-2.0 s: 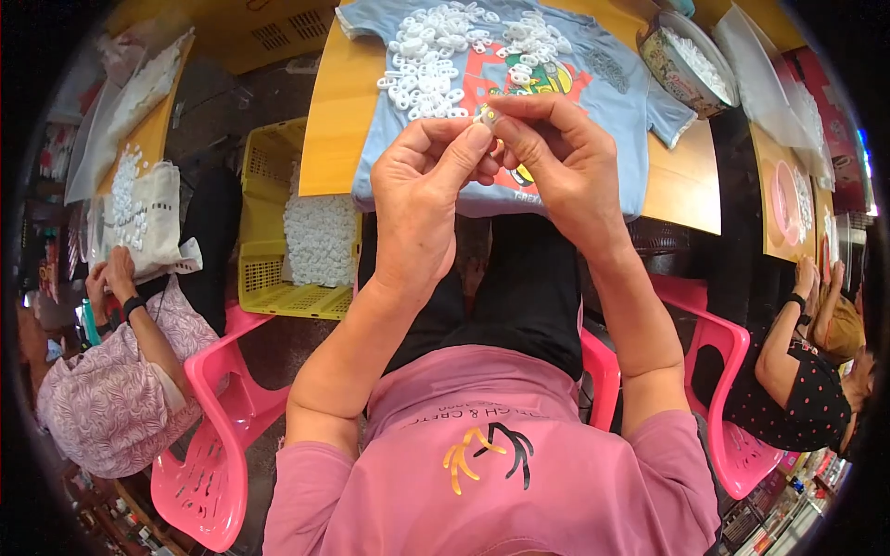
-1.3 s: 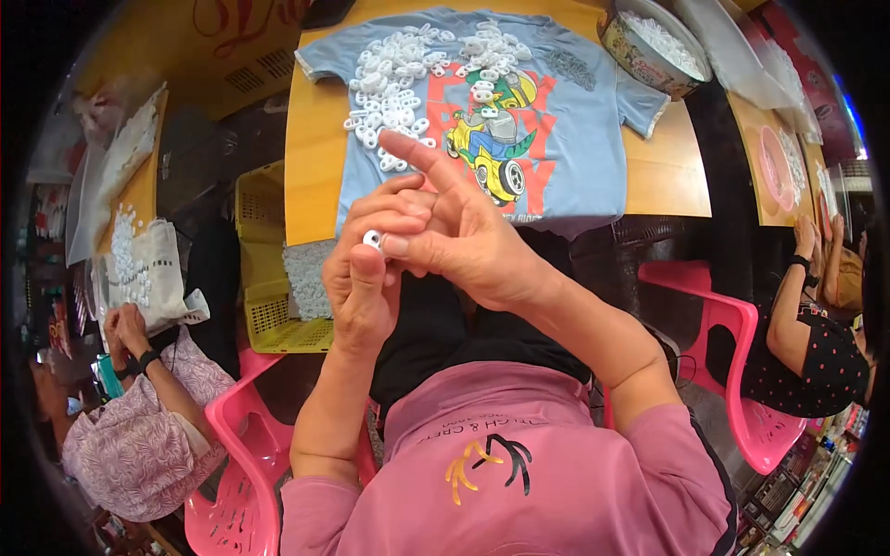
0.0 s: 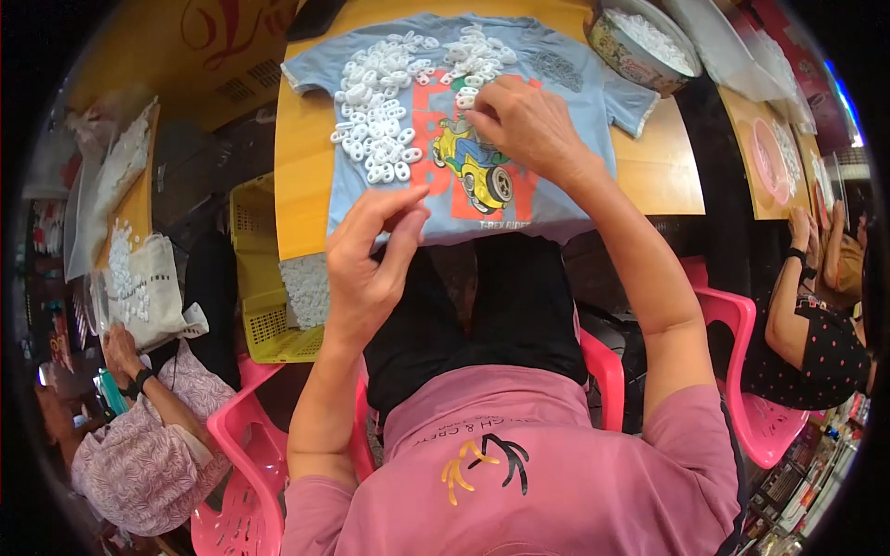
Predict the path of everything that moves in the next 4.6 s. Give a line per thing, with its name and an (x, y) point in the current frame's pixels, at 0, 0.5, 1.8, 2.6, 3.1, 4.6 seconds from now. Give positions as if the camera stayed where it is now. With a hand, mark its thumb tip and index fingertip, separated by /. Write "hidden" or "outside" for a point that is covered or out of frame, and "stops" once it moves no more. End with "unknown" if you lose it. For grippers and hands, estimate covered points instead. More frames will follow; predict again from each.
small white cord lock insert: hidden (487, 172) (548, 167) (504, 153) (509, 152) (490, 143)
left hand: (416, 217)/(423, 191) (472, 184)/(482, 162) (533, 183)/(544, 160) (502, 165)/(500, 156) (506, 165)/(504, 155) (490, 154)/(489, 146)
right hand: (477, 114)/(493, 110) (493, 161)/(490, 185) (545, 156)/(537, 161) (566, 87)/(564, 80) (548, 76)/(546, 69) (519, 130)/(499, 133)

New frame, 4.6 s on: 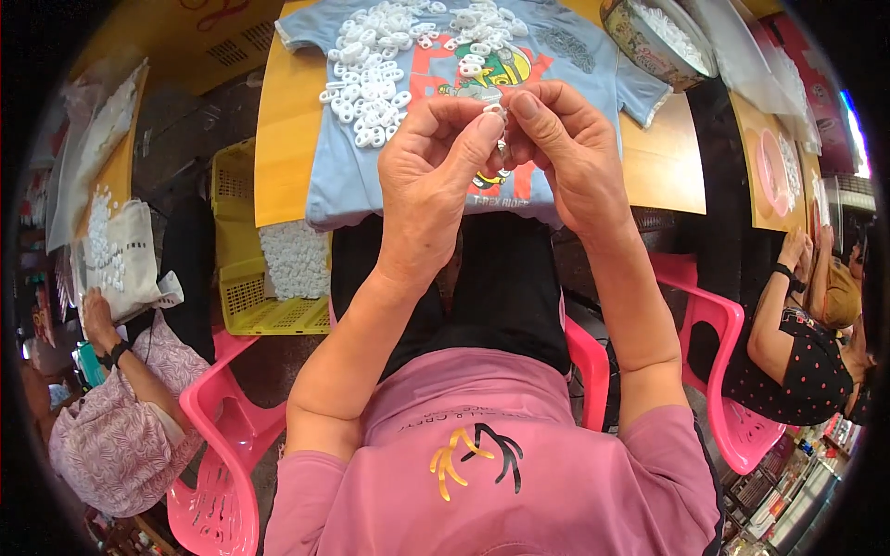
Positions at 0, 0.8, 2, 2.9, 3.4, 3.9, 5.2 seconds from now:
small white cord lock insert: (492, 110) (475, 115) (489, 142) (459, 126) (449, 124) (471, 125) (475, 136)
white oval cord lock shell: (470, 69) (470, 69) (470, 69) (470, 69) (472, 76) (505, 106) (522, 126)
tiny metal spring: (505, 108) (484, 114) (496, 145) hidden hidden hidden hidden
left hand: (492, 121)/(490, 114) (476, 121)/(476, 122) (488, 151)/(487, 151) (458, 135)/(461, 131) (445, 131)/(448, 129) (469, 137)/(469, 124) (469, 145)/(471, 134)
right hand: (526, 99)/(502, 101) (497, 112)/(485, 109) (504, 159)/(513, 159) (499, 81)/(491, 75) (477, 78)/(471, 59) (518, 111)/(487, 92) (541, 129)/(508, 94)

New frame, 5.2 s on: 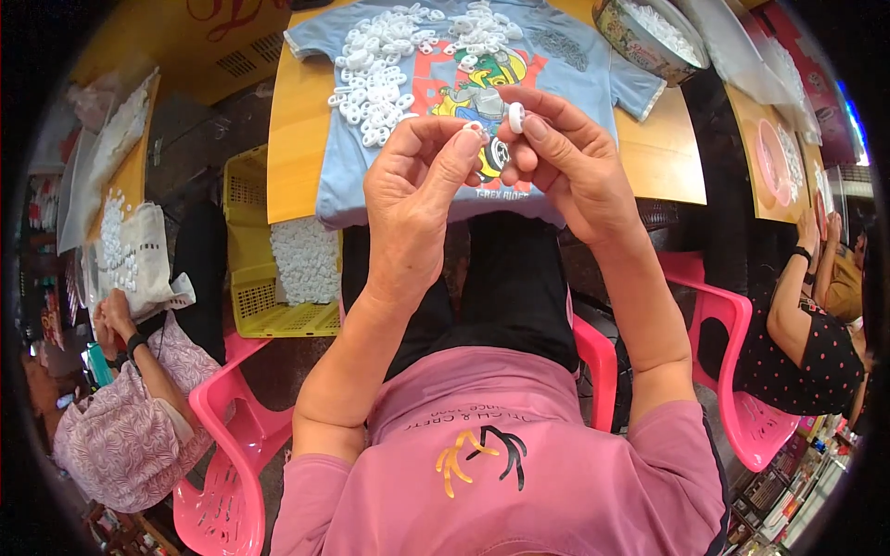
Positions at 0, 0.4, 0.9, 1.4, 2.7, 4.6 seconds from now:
white oval cord lock shell: (516, 118) (515, 128) (501, 132) (497, 120) (467, 130) hidden
left hand: (467, 136)/(469, 128) (478, 139)/(479, 134) (466, 132)/(471, 129) (471, 135)/(473, 133) (460, 144)/(465, 141) (255, 248)/(233, 231)
right hand: (533, 119)/(503, 90) (532, 123)/(504, 102) (515, 138)/(509, 118) (518, 133)/(513, 110) (488, 148)/(483, 129) (481, 63)/(473, 51)

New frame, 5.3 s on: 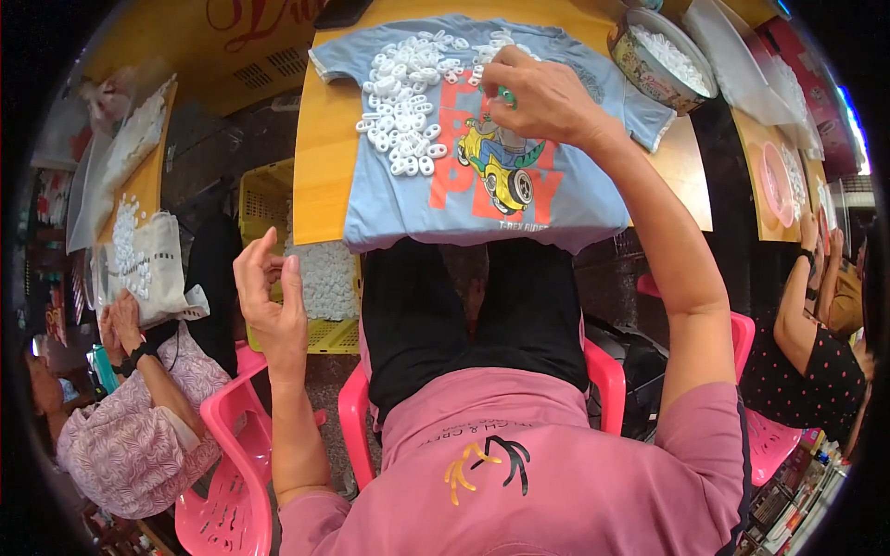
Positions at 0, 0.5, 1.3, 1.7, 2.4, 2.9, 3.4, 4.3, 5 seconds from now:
small white cord lock insert: hidden (507, 123) (536, 172) (541, 165) (546, 167) (525, 155) (530, 156) (506, 131) (479, 119)
left hand: (293, 259)/(276, 232) (472, 165)/(476, 139) (530, 181)/(523, 174) (533, 178)/(532, 162) (543, 181)/(542, 164) (523, 163)/(523, 154) (528, 167)/(528, 159) (506, 143)/(507, 131) (470, 130)/(472, 120)
right hand: (499, 102)/(498, 86) (527, 120)/(517, 130) (555, 165)/(542, 169) (558, 166)/(546, 167) (565, 163)/(556, 161) (598, 98)/(599, 90) (578, 89)/(581, 82) unknown

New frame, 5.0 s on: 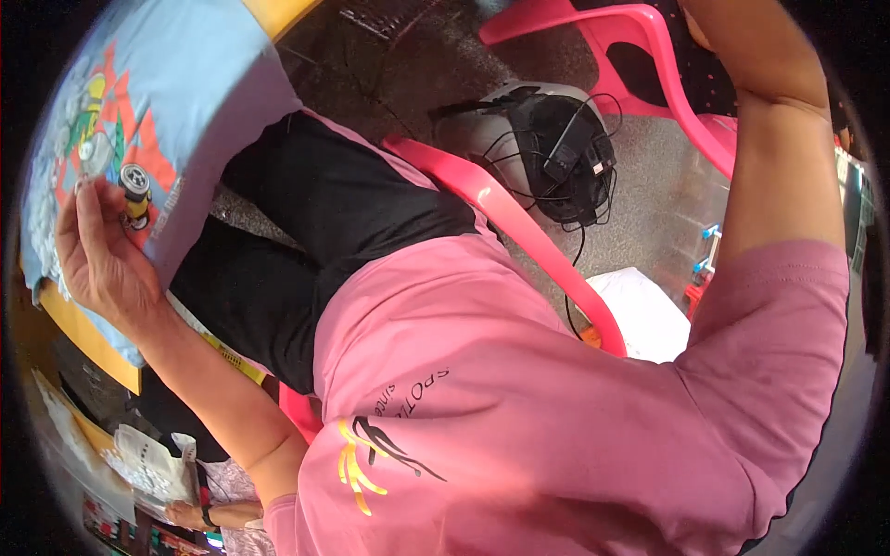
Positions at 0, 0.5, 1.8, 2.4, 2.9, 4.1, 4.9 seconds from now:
tiny metal spring: hidden hidden (80, 174) (85, 170) (89, 166) (103, 155) (103, 151)
left hand: (86, 201)/(84, 187) (85, 202)/(84, 189) (80, 199)/(83, 184) (86, 192)/(91, 181) (87, 189)/(93, 180) (101, 179)/(104, 173) (97, 180)/(102, 173)

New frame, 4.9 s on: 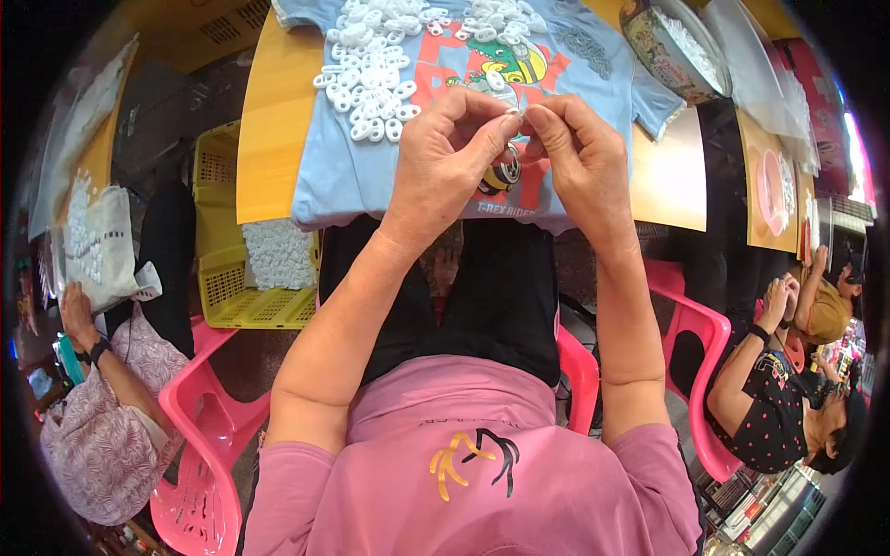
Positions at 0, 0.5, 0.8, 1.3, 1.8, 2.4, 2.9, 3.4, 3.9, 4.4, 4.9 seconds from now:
small white cord lock insert: (512, 111) (507, 114) (510, 112) (508, 115) (510, 122) (501, 104) (492, 96) (493, 99) (493, 102) (494, 96) (523, 84)
white oval cord lock shell: (496, 82) (496, 82) (496, 82) (496, 82) (496, 82) (495, 79) (507, 98) (506, 109) (513, 98) (504, 94) (530, 83)
left hand: (511, 121)/(508, 119) (511, 124)/(505, 122) (511, 121)/(507, 120) (508, 123)/(504, 119) (510, 130)/(506, 127) (503, 112)/(498, 109) (489, 104)/(491, 100) unknown
right hand: (533, 110)/(532, 119) (523, 109)/(530, 107) (535, 116)/(539, 114) (529, 125)/(533, 121) (529, 133)/(535, 129) (510, 75)/(511, 67) (518, 108)/(522, 93) (524, 118)/(523, 96) (527, 101)/(511, 83) (516, 104)/(503, 81) (541, 98)/(528, 71)

